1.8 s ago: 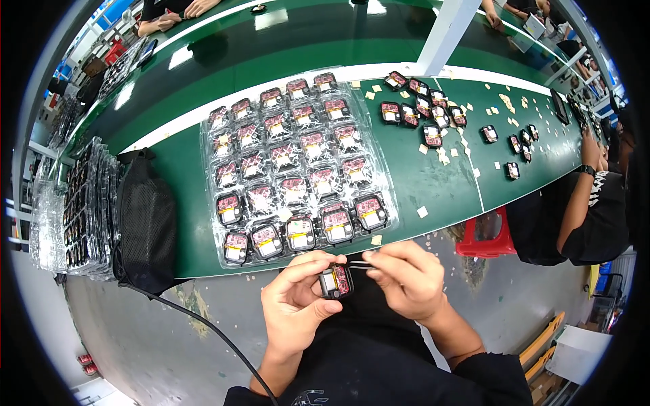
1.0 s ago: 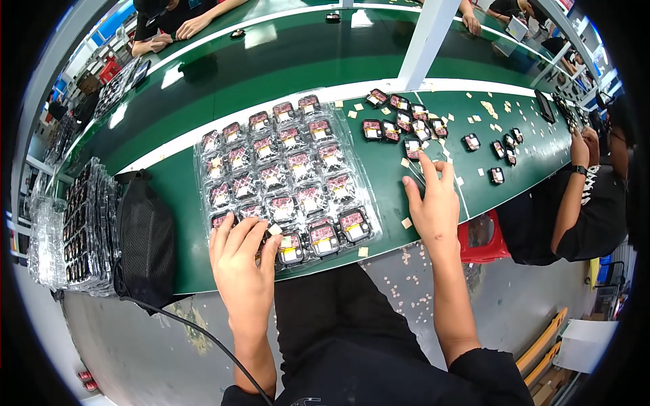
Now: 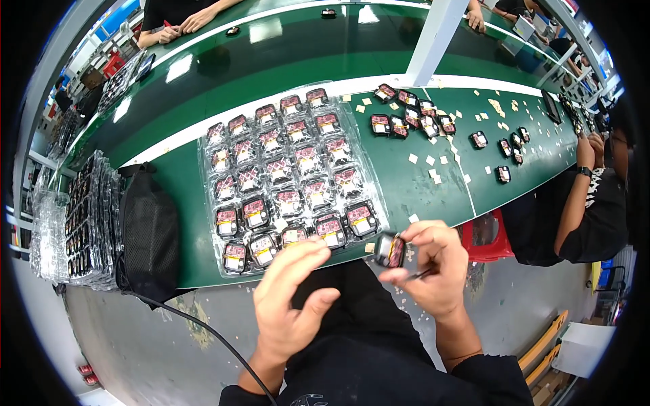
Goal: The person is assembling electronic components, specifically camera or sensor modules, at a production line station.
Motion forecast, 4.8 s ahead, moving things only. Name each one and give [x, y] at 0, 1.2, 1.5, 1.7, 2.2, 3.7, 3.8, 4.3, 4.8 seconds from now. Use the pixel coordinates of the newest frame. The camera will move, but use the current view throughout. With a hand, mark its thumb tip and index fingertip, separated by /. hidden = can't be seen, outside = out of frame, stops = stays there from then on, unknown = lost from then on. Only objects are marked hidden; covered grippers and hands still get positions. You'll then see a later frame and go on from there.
metal tweezers: [418, 274] [361, 270] [361, 268] [360, 269] [356, 272] [399, 308] [396, 310] [374, 272] [363, 271]
black module with red circuit board: [390, 250] [343, 279] [343, 278] [345, 278] [342, 280] [289, 204] stops
black module with red circuit board: [430, 127] [430, 127] [430, 127] [430, 127] [430, 127] [361, 278] [362, 279] [339, 278] [341, 281]
left hand: [342, 289]/[320, 248] [333, 302]/[329, 253] [337, 300]/[329, 254] [340, 299]/[330, 255] [341, 302]/[330, 258] [340, 263]/[356, 234] [340, 276]/[370, 254] [346, 307]/[333, 245] [351, 309]/[339, 252]
right hand: [377, 273]/[414, 239] [368, 276]/[373, 269] [368, 272]/[375, 265] [367, 273]/[374, 265] [365, 274]/[370, 266] [381, 283]/[381, 278] [383, 284]/[381, 282] [378, 282]/[375, 258] [373, 277]/[371, 261]

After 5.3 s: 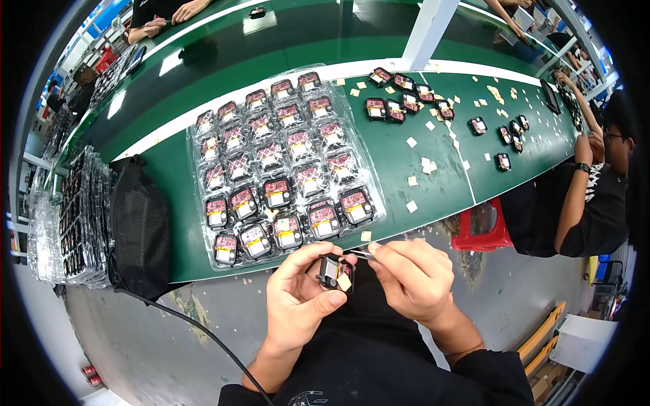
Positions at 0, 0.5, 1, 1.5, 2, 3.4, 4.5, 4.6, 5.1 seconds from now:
metal tweezers: [363, 255] [352, 261] [350, 262] [348, 261] [351, 261] [441, 185] [466, 192] [463, 199] [426, 222]
black module with red circuit board: [336, 273] [342, 274] [335, 274] [334, 272] [336, 272] [314, 215] [313, 175] stops
black module with red circuit board: [503, 161] [503, 161] [503, 161] [503, 161] [503, 161] [503, 161] [456, 178] [450, 185] [378, 256]
left hand: [347, 299]/[329, 243] [357, 296]/[337, 248] [349, 297]/[326, 246] [347, 294]/[323, 244] [350, 296]/[327, 246] [323, 233]/[297, 196] [319, 200]/[318, 183] [341, 221]/[342, 200] [356, 271]/[373, 231]
right hand: [375, 261]/[372, 248] [379, 270]/[363, 257] [361, 269]/[363, 258] [357, 268]/[359, 257] [359, 267]/[362, 257] [435, 190]/[439, 179] [449, 192]/[462, 178] [440, 204]/[454, 183] [379, 284]/[398, 238]

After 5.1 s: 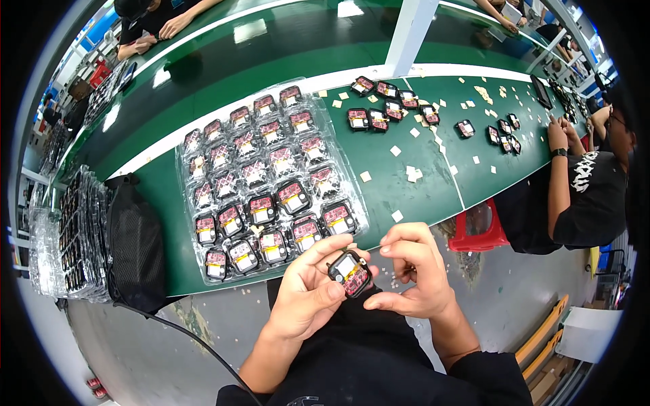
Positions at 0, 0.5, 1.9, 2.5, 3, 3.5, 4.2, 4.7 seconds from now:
metal tweezers: [410, 231] [355, 264] [355, 266] [403, 230] [388, 162] [385, 123] [389, 156] [407, 160]
black module with red circuit board: [350, 273] [337, 276] [340, 276] [327, 245] [333, 193] [325, 184] stops
black module with red circuit board: [378, 120] [378, 120] [378, 120] [378, 120] [378, 120] [373, 133] [367, 185] [367, 185]
black module with red circuit board: [393, 111] [393, 111] [393, 111] [393, 111] [393, 111] [390, 130] [386, 156] [378, 160]
black module with red circuit board: [363, 86] [363, 86] [363, 86] [363, 86] [363, 86] [363, 86] [359, 130] [356, 126]
black module with red circuit board: [430, 115] [430, 115] [430, 115] [430, 115] [430, 115] [430, 115] [428, 111] [416, 98]
left hand: [336, 285]/[354, 244] [343, 301]/[327, 249] [354, 297]/[328, 253] [347, 263]/[315, 227] [351, 205]/[336, 190] [364, 241]/[358, 213] [372, 303]/[375, 292] [368, 296]/[371, 285]
right hand: [364, 295]/[378, 251] [366, 269]/[369, 259] [362, 271]/[369, 266] [400, 233]/[404, 224] [390, 167]/[396, 148] [386, 127]/[387, 109] [390, 149]/[377, 123] [497, 124]/[499, 112]

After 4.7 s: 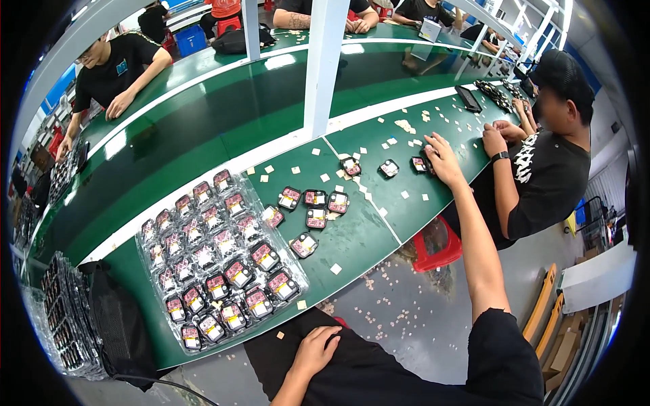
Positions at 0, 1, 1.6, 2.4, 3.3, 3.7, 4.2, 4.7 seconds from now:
metal tweezers: [337, 215] [374, 218] [349, 256] [309, 318] [301, 323] stops
black module with red circuit board: [431, 170] [431, 170] [343, 238] [285, 340] stops
black module with red circuit board: [419, 164] [343, 223] stops
left hand: [339, 339]/[339, 329] [345, 324]/[346, 316] [344, 341]/[346, 330] [275, 355]/[278, 317] [275, 353]/[270, 316] [278, 351]/[269, 317] stops
right hand: [426, 148]/[426, 136] [366, 195]/[367, 177] [336, 248]/[353, 235] [305, 354]/[310, 315] [314, 325]/[311, 318] stops

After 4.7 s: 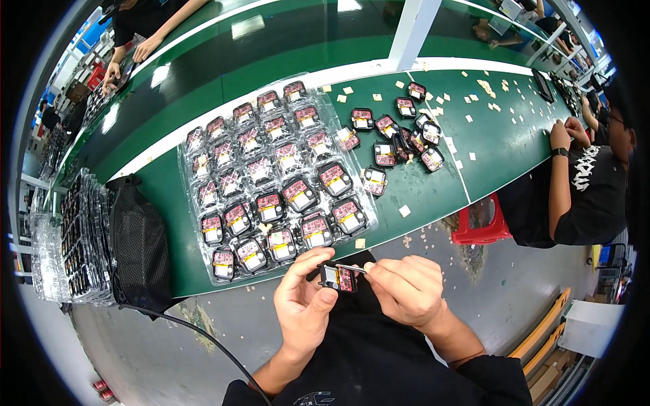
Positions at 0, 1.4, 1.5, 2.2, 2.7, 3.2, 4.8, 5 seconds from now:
metal tweezers: [355, 269] [416, 221] [410, 208] [401, 211] [394, 309] [385, 272] [359, 262] [360, 256]
black module with red circuit board: [339, 277] [199, 200] stops
black module with red circuit board: [375, 181] [375, 181] [375, 181] [391, 191] [354, 282] [350, 276] [347, 273] [333, 275]
left hand: [331, 293]/[325, 254] [202, 205]/[191, 197] [204, 203]/[194, 202] [215, 207]/[202, 199] [342, 289]/[336, 234] [333, 292]/[338, 242] [346, 293]/[329, 245] [335, 297]/[321, 247]
right hand: [370, 273]/[371, 268] [410, 225]/[413, 216] [412, 214]/[416, 204] [393, 207]/[404, 195] [355, 302]/[372, 270] [376, 285]/[389, 260] [370, 265]/[375, 259] [372, 252]/[375, 243]

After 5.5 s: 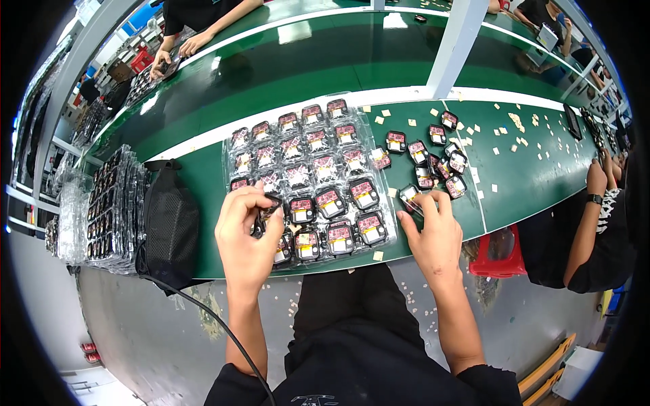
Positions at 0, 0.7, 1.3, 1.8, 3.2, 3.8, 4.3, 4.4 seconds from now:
metal tweezers: [416, 208] [402, 242] [383, 281] [376, 268] [374, 265] [371, 269] [420, 197] [418, 197]
black module with red circuit board: [266, 208] [267, 196] [268, 183] [268, 183] [268, 183] [268, 183] [268, 183] hidden
black module with red circuit board: [410, 197] [409, 245] [356, 276] [361, 277] [361, 272] [361, 279] [288, 211] [282, 193]
black module with red circuit board: [425, 178] [425, 178] [425, 178] [425, 178] [425, 178] [425, 178] [422, 186] [419, 193]
left hand: [276, 214]/[266, 203] [299, 217]/[288, 188] [356, 303]/[348, 246] [365, 303]/[357, 251] [366, 293]/[356, 245] [369, 300]/[356, 251] [308, 219]/[284, 207] [299, 194]/[279, 187]
right hand: [404, 214]/[417, 203] [405, 265]/[422, 247] [376, 288]/[390, 270] [383, 274]/[391, 266] [381, 272]/[387, 264] [381, 276]/[386, 268] [414, 203]/[424, 195] [413, 202]/[424, 197]

